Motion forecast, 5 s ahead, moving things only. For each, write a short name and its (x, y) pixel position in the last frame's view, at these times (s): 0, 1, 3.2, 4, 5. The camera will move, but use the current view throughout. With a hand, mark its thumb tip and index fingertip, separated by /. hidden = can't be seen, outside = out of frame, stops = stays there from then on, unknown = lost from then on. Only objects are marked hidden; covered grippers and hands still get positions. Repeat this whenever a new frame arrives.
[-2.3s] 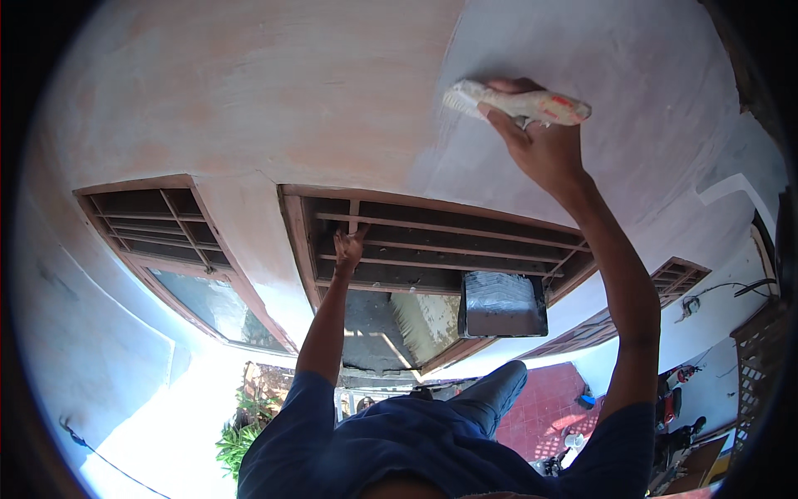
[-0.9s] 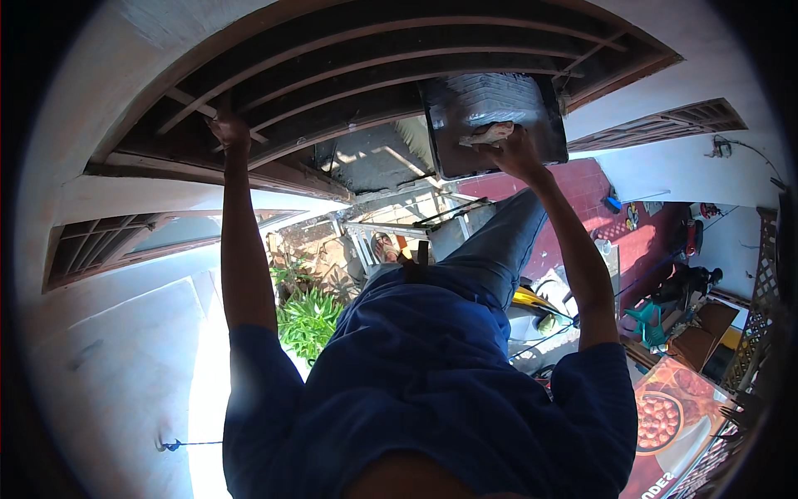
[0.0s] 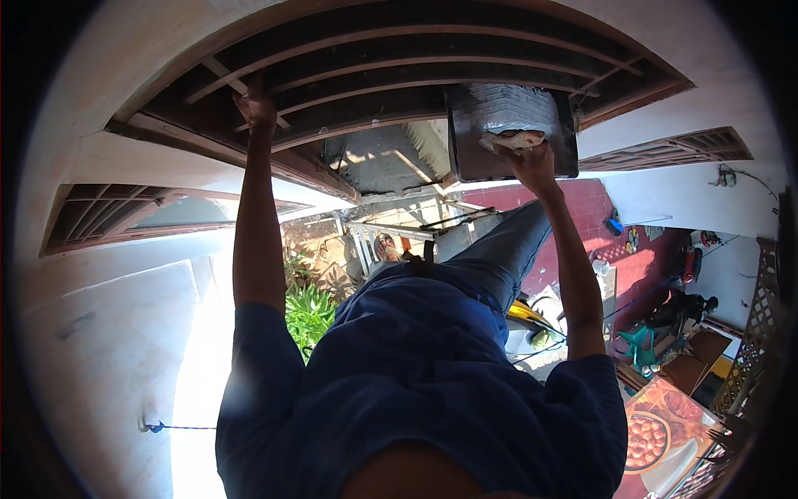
wide paintbrush with wooden handle: (515, 140) (507, 185) hidden hidden hidden
left hand: (258, 84)/(260, 64) (263, 83)/(266, 62) (317, 57)/(302, 57) (313, 60)/(309, 50) (307, 65)/(308, 50)
right hand: (497, 152)/(502, 142) (504, 186)/(502, 166) unknown

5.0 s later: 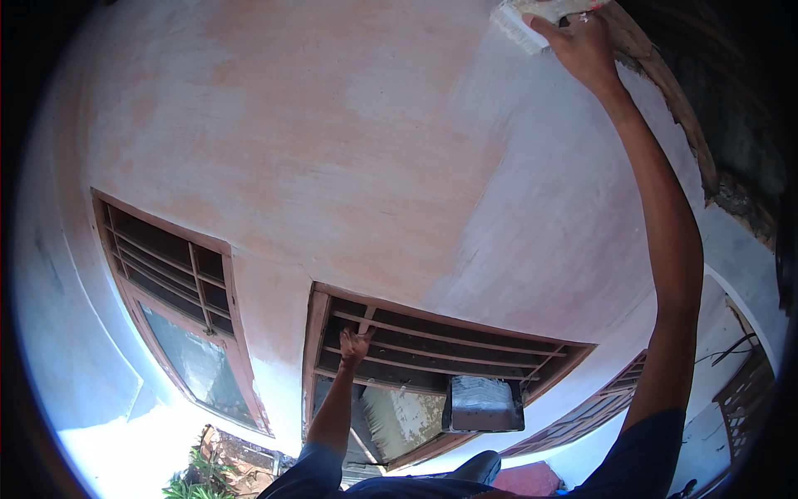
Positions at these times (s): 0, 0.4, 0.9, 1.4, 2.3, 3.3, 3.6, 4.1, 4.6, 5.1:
wide paintbrush with wooden handle: (544, 12) (498, 177) (579, 39) (463, 259) (524, 134) (607, 32) (510, 171) (440, 328) (468, 288) (509, 394)
left hand: (367, 331)/(374, 322) (363, 331)/(368, 322) (361, 329)/(369, 321) (360, 331)/(366, 321) (358, 331)/(368, 320) (364, 331)/(372, 322) (358, 329)/(367, 319) (359, 331)/(372, 320) (356, 327)/(367, 317) (349, 326)/(357, 310)
right hand: (540, 27)/(548, 21) (493, 181)/(490, 156) (574, 35)/(584, 29) (471, 248)/(464, 229) (505, 152)/(520, 150) (600, 26)/(612, 16) (509, 174)/(509, 150) (437, 320)/(436, 307) (460, 293)/(461, 282) (496, 396)/(502, 387)

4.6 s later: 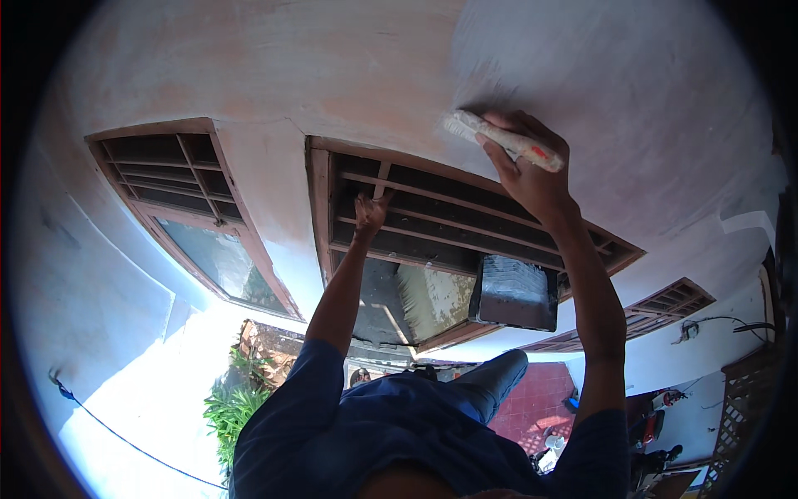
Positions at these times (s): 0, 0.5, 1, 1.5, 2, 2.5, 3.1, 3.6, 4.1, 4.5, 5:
wide paintbrush with wooden handle: (501, 136) (544, 287) (500, 305) (495, 303) (509, 308) (508, 297) (495, 163) (470, 221) (467, 219) (536, 122) (520, 83)
left hand: (378, 196)/(390, 184) (370, 194)/(379, 176) (358, 193)/(364, 175) (351, 192)/(358, 174) (351, 190)/(358, 176) (364, 204)/(372, 189) (381, 199)/(398, 184) stops
right hand: (491, 142)/(492, 125) (529, 287)/(537, 277) (490, 311)/(501, 308) (487, 310)/(497, 307) (499, 308)/(504, 302) (503, 292)/(511, 283) (480, 157)/(481, 129) (460, 206)/(461, 191) (464, 199)/(463, 183) (508, 106)/(514, 88) (492, 75)/(494, 44)

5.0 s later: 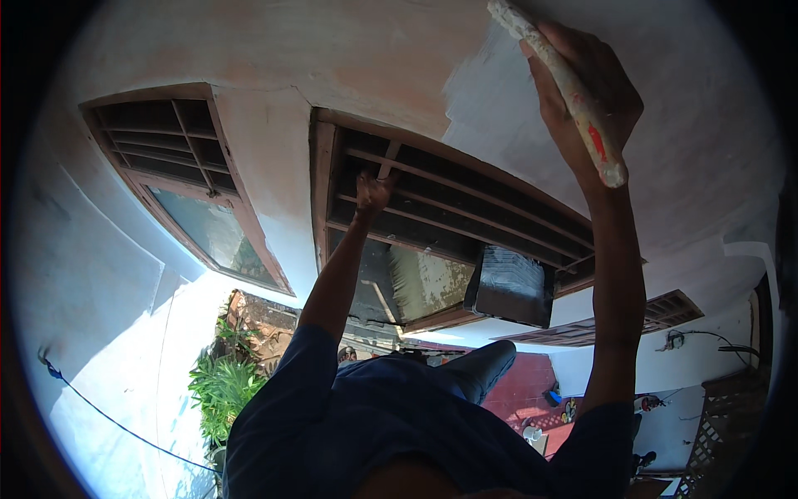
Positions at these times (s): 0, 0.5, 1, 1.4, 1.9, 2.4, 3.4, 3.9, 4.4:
wide paintbrush with wooden handle: (564, 79) (448, 196) (515, 170) (659, 22) (494, 167) hidden hidden hidden hidden
right hand: (532, 64)/(542, 32) (463, 174)/(456, 151) (521, 156)/(525, 134) (627, 9)/outside (504, 154)/(498, 126) unknown

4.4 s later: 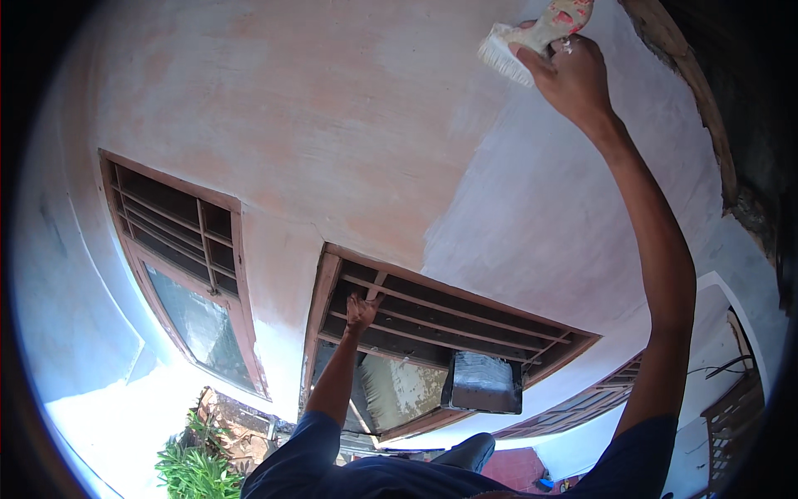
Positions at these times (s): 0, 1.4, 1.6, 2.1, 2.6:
wide paintbrush with wooden handle: (534, 39) (403, 315) (499, 228) (460, 322) (468, 327)
left hand: (372, 300)/(379, 291) (351, 295)/(355, 283) (365, 297)/(379, 286) (354, 295)/(364, 283) (347, 297)/(356, 280)
right hand: (519, 55)/(535, 56) (408, 315)/(405, 288) (489, 232)/(494, 218) (457, 316)/(461, 299) (472, 315)/(477, 299)

